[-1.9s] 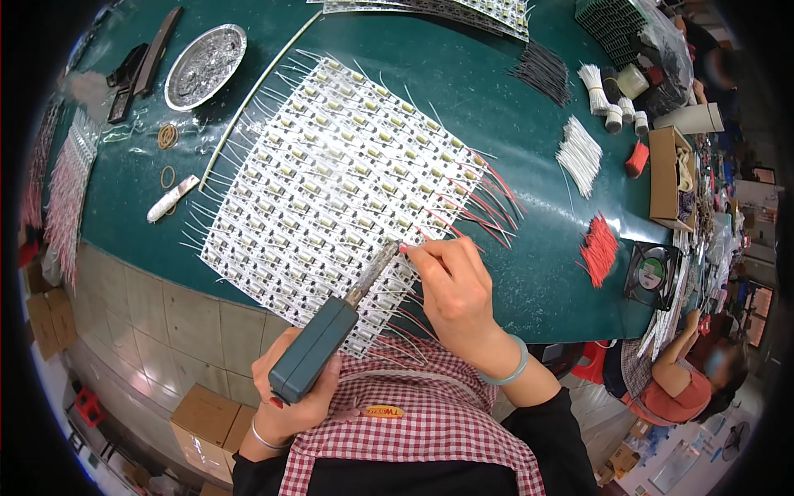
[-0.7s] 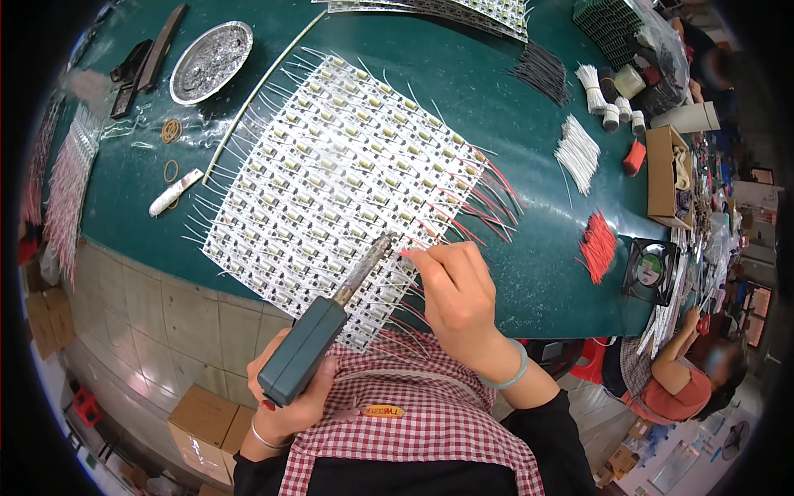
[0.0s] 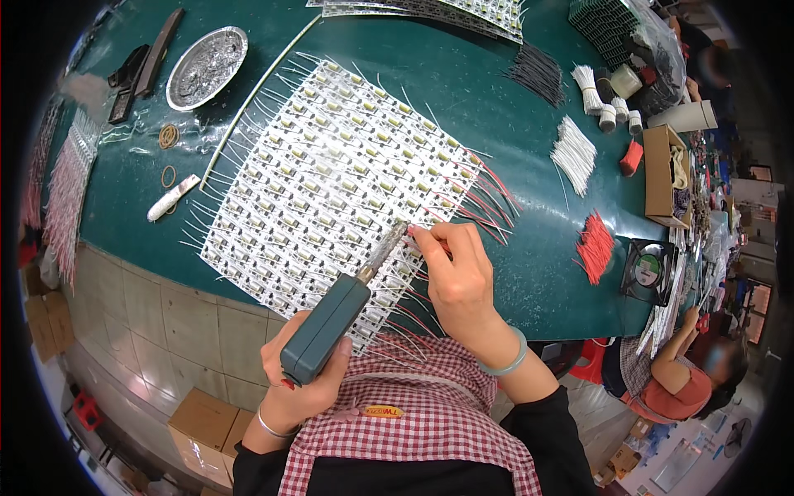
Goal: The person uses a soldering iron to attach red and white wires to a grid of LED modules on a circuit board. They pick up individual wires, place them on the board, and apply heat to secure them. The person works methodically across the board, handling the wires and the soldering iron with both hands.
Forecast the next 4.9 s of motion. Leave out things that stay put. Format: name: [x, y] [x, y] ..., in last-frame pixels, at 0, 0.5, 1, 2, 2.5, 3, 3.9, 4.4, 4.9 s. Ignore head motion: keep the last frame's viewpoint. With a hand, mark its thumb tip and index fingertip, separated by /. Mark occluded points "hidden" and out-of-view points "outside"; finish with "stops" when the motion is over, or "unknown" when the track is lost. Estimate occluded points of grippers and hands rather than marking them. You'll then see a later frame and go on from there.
dark green soldering gun: [330, 322] [335, 321] [307, 338] [314, 350] [306, 351] [299, 359] [307, 361] [295, 366] [292, 369]
small bunch of red wires: [419, 233] [422, 232] [419, 235] [399, 263] [401, 262] [401, 269] [390, 276] [391, 276] [386, 288]
left hand: [343, 343]/[338, 327] [343, 341]/[338, 326] [328, 357]/[319, 334] [326, 369]/[320, 349] [324, 369]/[317, 351] [319, 375]/[311, 355] [320, 377]/[314, 362] [315, 383]/[305, 364] [313, 385]/[302, 367]
right hand: [428, 256]/[422, 230] [428, 252]/[421, 228] [428, 254]/[424, 236] [410, 282]/[402, 261] [410, 283]/[402, 260] [410, 290]/[405, 268] [404, 296]/[394, 275] [401, 295]/[394, 276] [397, 305]/[390, 289]

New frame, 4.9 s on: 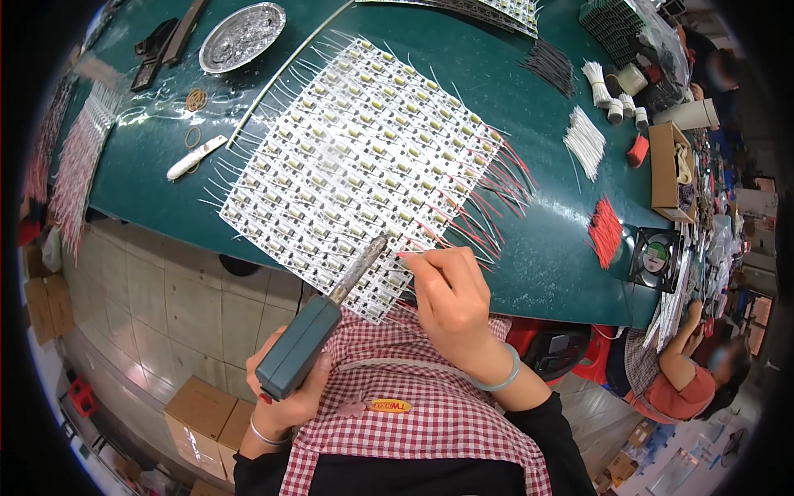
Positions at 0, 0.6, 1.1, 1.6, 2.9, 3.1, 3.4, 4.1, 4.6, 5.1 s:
dark green soldering gun: [304, 341] [309, 346] [307, 344] [306, 343] [314, 341] [315, 342] [305, 348] [300, 356] stops
small bunch of red wires: [408, 255] [401, 257] [403, 255] [403, 252] [401, 257] [400, 257] [401, 258] [389, 269] stops
left hand: [325, 359]/[314, 339] [323, 366]/[316, 346] [322, 365]/[315, 344] [321, 365]/[313, 346] [327, 361]/[321, 343] [325, 359]/[320, 344] [322, 364]/[315, 348] [316, 373]/[307, 355] stops
right hand: [418, 274]/[413, 255] [411, 276]/[405, 259] [411, 276]/[408, 259] [416, 282]/[405, 252] [415, 280]/[406, 256] [413, 280]/[405, 256] [411, 281]/[404, 258] [402, 291]/[394, 268] stops

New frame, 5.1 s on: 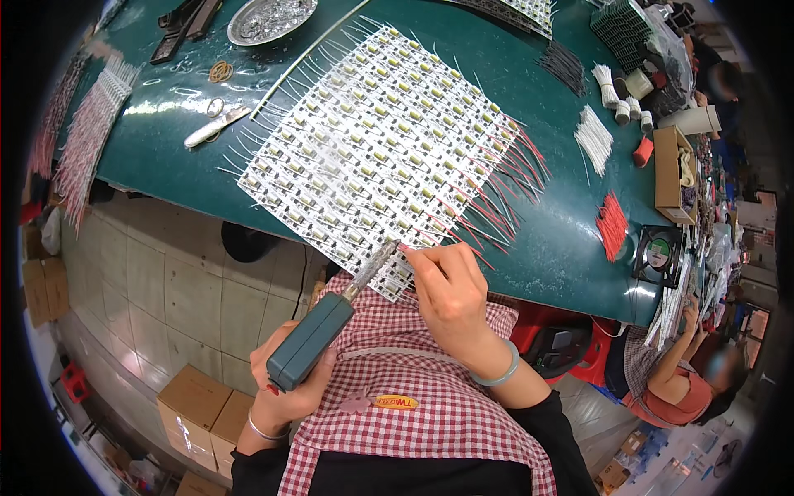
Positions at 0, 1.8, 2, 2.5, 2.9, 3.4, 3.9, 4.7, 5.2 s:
dark green soldering gun: [315, 336] [306, 348] [308, 348] [311, 347] [307, 348] [304, 349] [298, 355] [304, 359] [292, 361]
small bunch of red wires: [408, 249] [402, 262] [401, 261] [401, 260] [401, 260] [401, 260] [398, 277] [391, 276] [390, 277]
left hand: [326, 354]/[321, 334] [318, 366]/[312, 349] [321, 365]/[313, 348] [324, 362]/[315, 348] [321, 364]/[314, 349] [318, 367]/[310, 348] [314, 371]/[304, 352] [316, 372]/[308, 358] [311, 376]/[301, 357]
right hand: [419, 271]/[411, 249] [410, 280]/[403, 265] [414, 277]/[405, 262] [413, 275]/[405, 263] [413, 277]/[405, 262] [415, 276]/[406, 262] [407, 290]/[400, 277] [400, 289]/[393, 277] [400, 289]/[392, 278]

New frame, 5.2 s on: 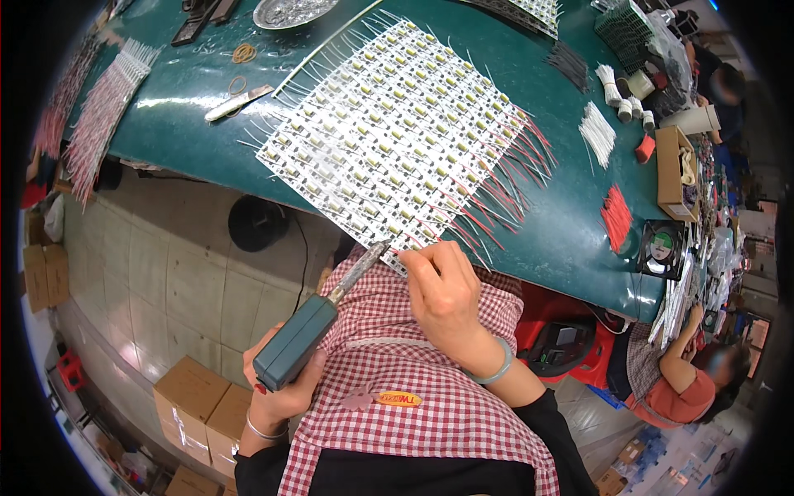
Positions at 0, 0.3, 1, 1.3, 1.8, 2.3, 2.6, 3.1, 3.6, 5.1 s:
dark green soldering gun: [301, 337] [282, 322] [297, 324] [309, 326] [321, 322] [312, 324] [295, 318] [282, 303] [87, 154] [289, 104]
small bunch of red wires: [404, 253] [438, 263] [466, 220] [415, 236] [412, 237] [413, 236] hidden hidden hidden hidden
left hand: [319, 354]/[311, 334] [301, 343]/[291, 317] [321, 344]/[312, 325] [330, 345]/[321, 327] [333, 341]/[326, 322] [329, 342]/[320, 325] [319, 339]/[310, 321] [312, 323]/[299, 292] [172, 108]/[148, 88] [326, 138]/[294, 111]
right hand: [414, 266]/[407, 254] [453, 273]/[449, 264] [481, 228]/[487, 221] [421, 241]/[424, 236] [417, 240]/[422, 234] [419, 236]/[424, 234] [418, 241]/[424, 233] [404, 280]/[402, 256] [417, 277]/[409, 255] [596, 150]/[597, 137]

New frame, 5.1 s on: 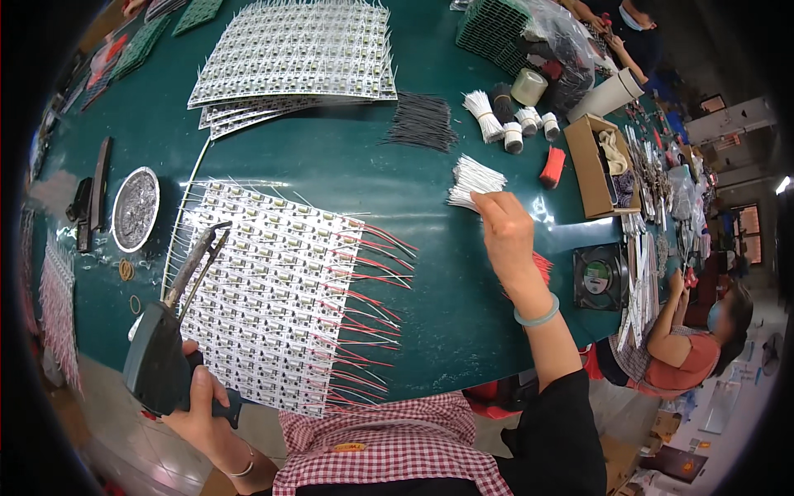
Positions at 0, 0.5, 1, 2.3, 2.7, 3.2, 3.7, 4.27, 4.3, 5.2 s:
dark green soldering gun: [161, 347] [175, 357] [184, 360] [272, 314] [281, 309] [290, 308] [282, 314] [271, 326] [271, 326] [285, 329]
small bunch of white wires: [473, 195] [426, 212] [417, 222] [348, 221] [349, 221] [349, 221] [350, 221] [350, 232] [349, 233] [344, 238]
left hand: [195, 366]/[169, 342] [214, 376]/[181, 344] [226, 380]/[191, 346] [301, 340]/[286, 326] [303, 330]/[292, 320] [306, 329]/[297, 314] [304, 333]/[292, 319] [300, 347]/[286, 336] stops
right hand: [481, 207]/[476, 195] [446, 216]/[446, 214] [445, 222]/[443, 220] [366, 241]/[350, 222] [367, 244]/[349, 225] [365, 245]/[351, 224] [364, 245]/[350, 223] [365, 254]/[351, 232] [364, 256]/[349, 233] [362, 260]/[345, 240]

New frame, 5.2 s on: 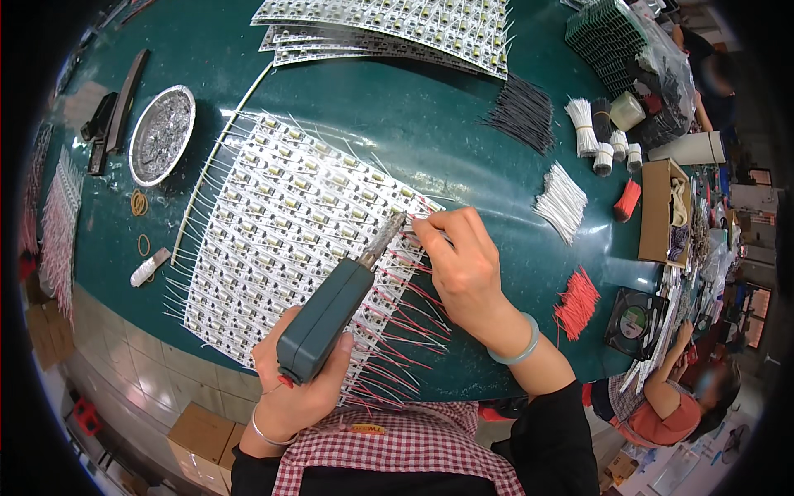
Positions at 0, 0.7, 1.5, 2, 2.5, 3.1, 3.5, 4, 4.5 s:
dark green soldering gun: [330, 312] [312, 324] [318, 331] [321, 331] [304, 340] [308, 351] [311, 348] [302, 357] [300, 357]
small bunch of white wires: [418, 218] [419, 218] [409, 234] [410, 235] [409, 235] [400, 254] stops
left hand: [346, 338]/[336, 320] [338, 348]/[323, 327] [335, 356]/[326, 338] [337, 355]/[327, 339] [328, 363]/[314, 338] [326, 373]/[318, 354] [328, 370]/[319, 355] [322, 376]/[312, 356] [321, 378]/[310, 358]
right hand: [431, 248]/[421, 223] [430, 247]/[422, 223] [422, 265]/[411, 239] [421, 264]/[412, 240] [419, 264]/[412, 240] [410, 281]/[401, 257] stops

